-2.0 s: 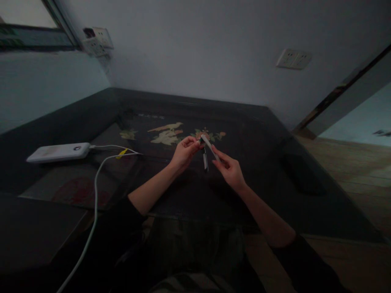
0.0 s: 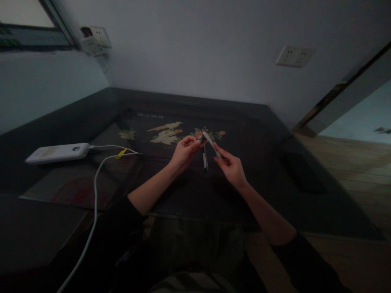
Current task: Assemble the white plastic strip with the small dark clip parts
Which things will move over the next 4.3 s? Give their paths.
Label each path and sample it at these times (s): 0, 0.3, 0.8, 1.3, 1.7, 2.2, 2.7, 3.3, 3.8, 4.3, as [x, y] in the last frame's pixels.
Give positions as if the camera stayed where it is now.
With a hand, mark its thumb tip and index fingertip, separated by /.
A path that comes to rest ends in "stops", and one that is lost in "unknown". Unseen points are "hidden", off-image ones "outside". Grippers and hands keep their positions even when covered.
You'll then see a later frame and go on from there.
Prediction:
right hand: [214, 158]/[212, 144] [211, 162]/[208, 148] [213, 160]/[210, 145] [212, 161]/[209, 146] [213, 160]/[208, 148] [215, 157]/[212, 145] [210, 163]/[207, 148] [214, 158]/[212, 144] [210, 164]/[206, 150] [215, 158]/[212, 144]

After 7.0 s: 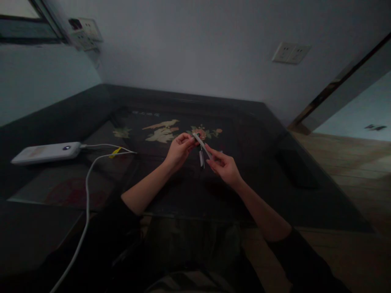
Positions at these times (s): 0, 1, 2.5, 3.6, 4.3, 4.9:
white plastic strip: [203, 146] [203, 146] [208, 142] [206, 144] [208, 142] [212, 145]
small dark clip piece: [195, 141] [196, 142] [198, 139] [197, 139] [198, 138] [208, 150]
left hand: [197, 137]/[190, 141] [197, 139]/[191, 140] [197, 140]/[190, 141] [197, 139]/[190, 141] [197, 139]/[190, 141] [209, 154]/[203, 145]

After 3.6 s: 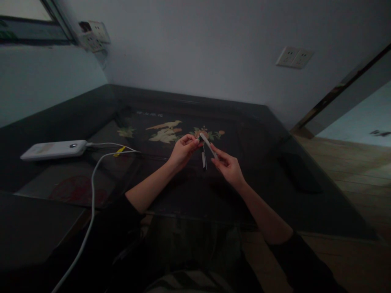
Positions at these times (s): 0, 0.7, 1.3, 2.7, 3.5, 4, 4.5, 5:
white plastic strip: [209, 146] [211, 144] [214, 147] [218, 147] [228, 146] [224, 147] [216, 146] [210, 146]
small dark clip piece: [200, 140] [202, 140] [211, 151] [215, 155] [216, 153] [215, 155] [201, 142] [201, 142]
left hand: [201, 140]/[193, 142] [201, 141]/[193, 142] [212, 155]/[206, 147] [211, 156]/[209, 152] [211, 152]/[210, 152] [211, 154]/[210, 153] [199, 139]/[198, 142] [200, 140]/[196, 145]
right hand: [211, 160]/[208, 146] [213, 158]/[210, 145] [211, 159]/[210, 150] [214, 157]/[216, 156] [217, 155]/[217, 154] [215, 155]/[214, 152] unknown

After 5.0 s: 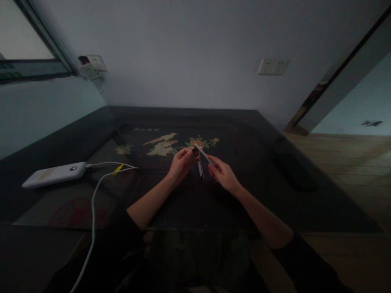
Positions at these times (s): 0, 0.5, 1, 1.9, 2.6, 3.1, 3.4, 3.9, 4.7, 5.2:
left hand: [194, 151]/[191, 155] [193, 153]/[189, 155] [193, 152]/[190, 154] [192, 152]/[189, 153] [194, 153]/[191, 155] [194, 152]/[192, 154] [193, 152]/[190, 155] [192, 152]/[190, 151] [193, 152]/[189, 149] [192, 153]/[195, 146]

